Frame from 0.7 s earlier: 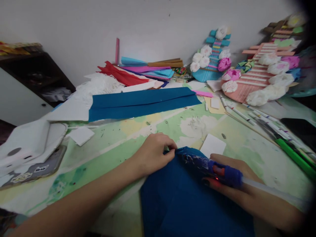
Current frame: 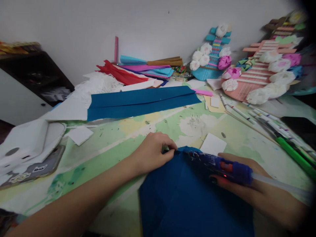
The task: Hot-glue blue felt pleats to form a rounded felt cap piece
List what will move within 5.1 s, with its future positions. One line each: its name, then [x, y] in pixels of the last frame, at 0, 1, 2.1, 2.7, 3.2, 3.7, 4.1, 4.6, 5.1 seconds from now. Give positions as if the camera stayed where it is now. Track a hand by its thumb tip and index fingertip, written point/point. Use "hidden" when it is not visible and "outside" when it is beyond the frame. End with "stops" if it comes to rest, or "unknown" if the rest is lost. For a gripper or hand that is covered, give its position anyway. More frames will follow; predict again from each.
blue hot glue gun: [223, 167] [224, 164] [233, 160] [247, 156] [231, 166] [223, 164] [217, 166] [220, 165] [222, 162]
left hand: [172, 149]/[179, 153] [177, 159]/[182, 162] [184, 164]/[187, 155] [187, 172]/[187, 165] [182, 160]/[182, 149] stops
right hand: [216, 178]/[213, 176] [217, 173]/[216, 174] [226, 167]/[223, 161] [231, 163]/[228, 160] [222, 173]/[220, 167] [216, 172]/[210, 161] [214, 175]/[208, 172] [216, 172]/[209, 169] [217, 170]/[209, 163]

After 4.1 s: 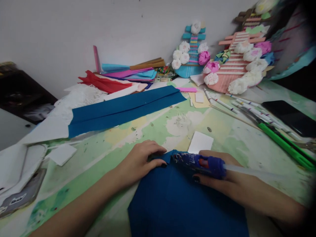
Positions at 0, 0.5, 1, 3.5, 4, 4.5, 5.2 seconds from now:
blue hot glue gun: [200, 164] [204, 162] [205, 159] hidden hidden [211, 136] [208, 137]
left hand: [167, 161]/[169, 154] [166, 160]/[169, 154] [167, 162]/[170, 153] [164, 159]/[168, 161] [159, 151]/[162, 151] [152, 141]/[156, 141] [135, 120]/[135, 120]
right hand: [197, 174]/[194, 171] [198, 171]/[195, 168] [200, 168]/[194, 161] unknown

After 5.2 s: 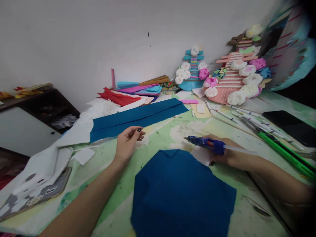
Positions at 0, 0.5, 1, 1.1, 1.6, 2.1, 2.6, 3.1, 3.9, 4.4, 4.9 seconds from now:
blue hot glue gun: [207, 144] [216, 139] [225, 134] [228, 132] [212, 142] [210, 143] [212, 157] [206, 165] [216, 160] [208, 162] [218, 167]
rounded blue felt piece: [182, 194] [173, 138] [170, 143] [171, 142] [168, 142] [168, 141] stops
left hand: [143, 128]/[143, 128] [151, 135]/[150, 130] [173, 172]/[173, 155] [180, 179]/[183, 160] [181, 172]/[184, 169] [180, 169]/[185, 164] [178, 170]/[180, 169] [178, 174]/[180, 172] [178, 171]/[179, 169] [178, 168]/[176, 169] [178, 165]/[176, 166]

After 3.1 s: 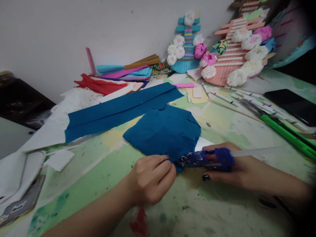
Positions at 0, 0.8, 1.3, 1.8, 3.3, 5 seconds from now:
blue hot glue gun: [207, 159] [220, 153] [210, 156] [221, 161] [206, 155] [230, 148]
left hand: [174, 172]/[177, 170] [174, 169]/[175, 167] [174, 165]/[172, 166] [174, 161]/[172, 163] [173, 164]/[169, 164] [167, 148]/[166, 153]
right hand: [205, 176]/[196, 159] [213, 165]/[207, 155] [202, 165]/[204, 165] [217, 168]/[225, 171] [199, 164]/[201, 164] [219, 162]/[214, 146]

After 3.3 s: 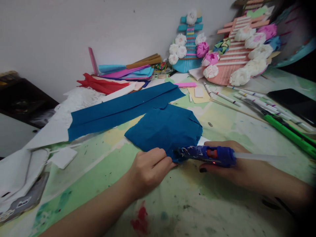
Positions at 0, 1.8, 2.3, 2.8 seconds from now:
blue hot glue gun: [207, 155] [232, 148] [238, 148] [239, 145]
left hand: [174, 164]/[170, 163] [169, 147]/[167, 152] [189, 182]/[186, 164] [185, 178]/[186, 163]
right hand: [201, 164]/[203, 164] [221, 162]/[216, 145] [223, 162]/[220, 140] [224, 160]/[220, 139]

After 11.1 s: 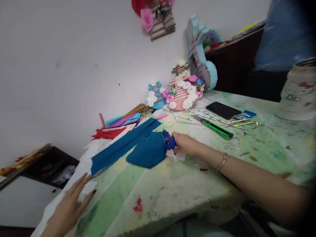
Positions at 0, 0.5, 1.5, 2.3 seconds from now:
blue hot glue gun: [169, 141] [166, 147] hidden [177, 128]
rounded blue felt piece: [148, 151] [150, 150] [159, 152] [157, 154]
left hand: [90, 192]/[88, 175] [133, 163]/[137, 157] [165, 178]/[162, 172] [160, 177]/[163, 174]

